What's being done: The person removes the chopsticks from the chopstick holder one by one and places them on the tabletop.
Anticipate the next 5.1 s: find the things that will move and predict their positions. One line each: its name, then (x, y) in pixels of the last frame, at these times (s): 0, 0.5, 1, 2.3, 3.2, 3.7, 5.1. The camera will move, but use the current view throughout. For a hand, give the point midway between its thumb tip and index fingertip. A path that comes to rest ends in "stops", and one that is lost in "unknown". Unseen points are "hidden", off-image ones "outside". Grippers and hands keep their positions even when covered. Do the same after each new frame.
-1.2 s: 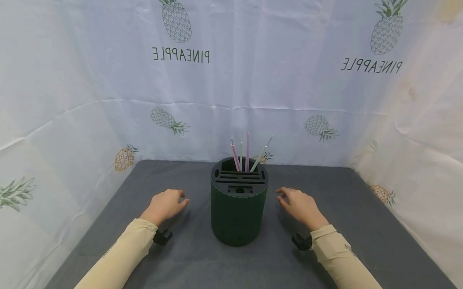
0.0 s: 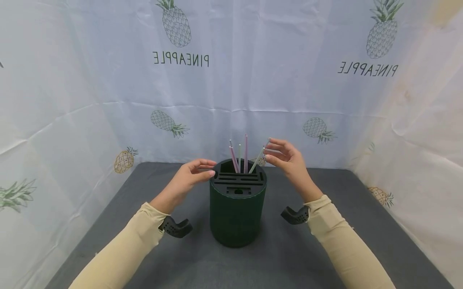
light blue chopstick: (260, 156) (260, 156) (261, 154) (291, 168) (274, 213) (271, 216) (273, 217)
right hand: (268, 149) (263, 154) (261, 155) (302, 139) (272, 189) (268, 195) (273, 182)

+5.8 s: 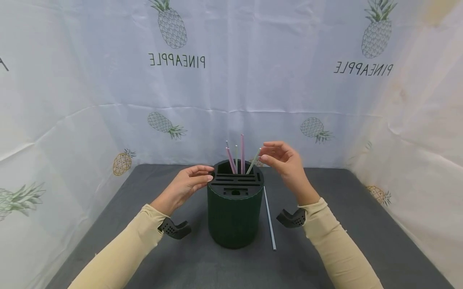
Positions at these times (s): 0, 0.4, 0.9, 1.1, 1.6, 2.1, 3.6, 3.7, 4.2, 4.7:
pale green chopstick: (254, 161) (254, 161) (254, 161) (255, 158) (282, 121) (294, 156) (277, 218) stops
right hand: (264, 152) (253, 163) (252, 165) (255, 158) (299, 99) (304, 129) (272, 199) (272, 198) (278, 180) (273, 140)

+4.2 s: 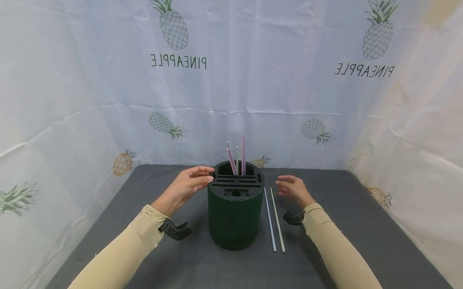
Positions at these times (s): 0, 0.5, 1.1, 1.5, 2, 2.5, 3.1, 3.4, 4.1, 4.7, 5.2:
pale green chopstick: (237, 160) (237, 160) (237, 160) (237, 160) (250, 144) (301, 126) (295, 194) (292, 210) (288, 220) stops
right hand: (278, 181) (274, 140) (237, 157) (236, 161) (253, 129) (323, 95) (298, 163) (291, 180) (282, 195) (280, 198) (285, 184)

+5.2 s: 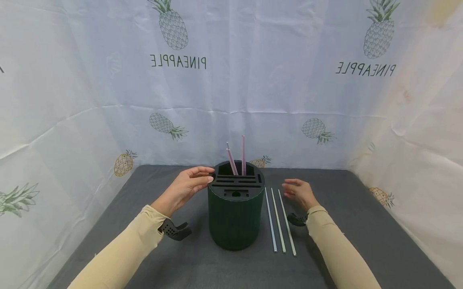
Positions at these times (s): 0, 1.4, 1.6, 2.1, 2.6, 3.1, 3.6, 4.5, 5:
light blue chopstick: (231, 158) (232, 158) (234, 158) (252, 141) (302, 122) (304, 175) (298, 210) (294, 222) (296, 223)
right hand: (286, 184) (230, 163) (232, 163) (252, 131) (313, 98) (307, 150) (295, 188) (288, 203) (291, 189)

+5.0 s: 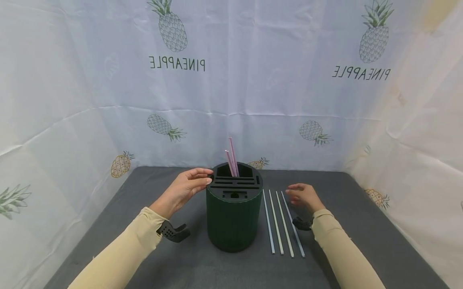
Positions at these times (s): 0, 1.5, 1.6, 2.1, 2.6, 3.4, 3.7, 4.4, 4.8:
lavender chopstick: (231, 164) (232, 163) (232, 163) (252, 142) (300, 122) (305, 195) (305, 212) (302, 223) (301, 223)
right hand: (289, 191) (231, 169) (231, 168) (253, 129) (317, 98) (307, 171) (302, 187) (294, 201) (292, 203)

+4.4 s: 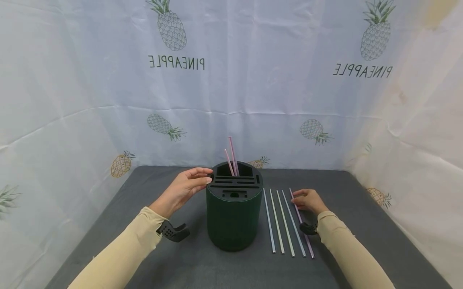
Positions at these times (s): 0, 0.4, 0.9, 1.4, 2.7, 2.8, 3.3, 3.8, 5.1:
pink chopstick: (229, 163) (229, 163) (229, 163) (229, 163) (230, 163) (230, 162) (255, 143) (313, 134) (310, 221)
right hand: (294, 201) (293, 202) (292, 204) (294, 172) (227, 170) (228, 169) (262, 121) (329, 111) (304, 200)

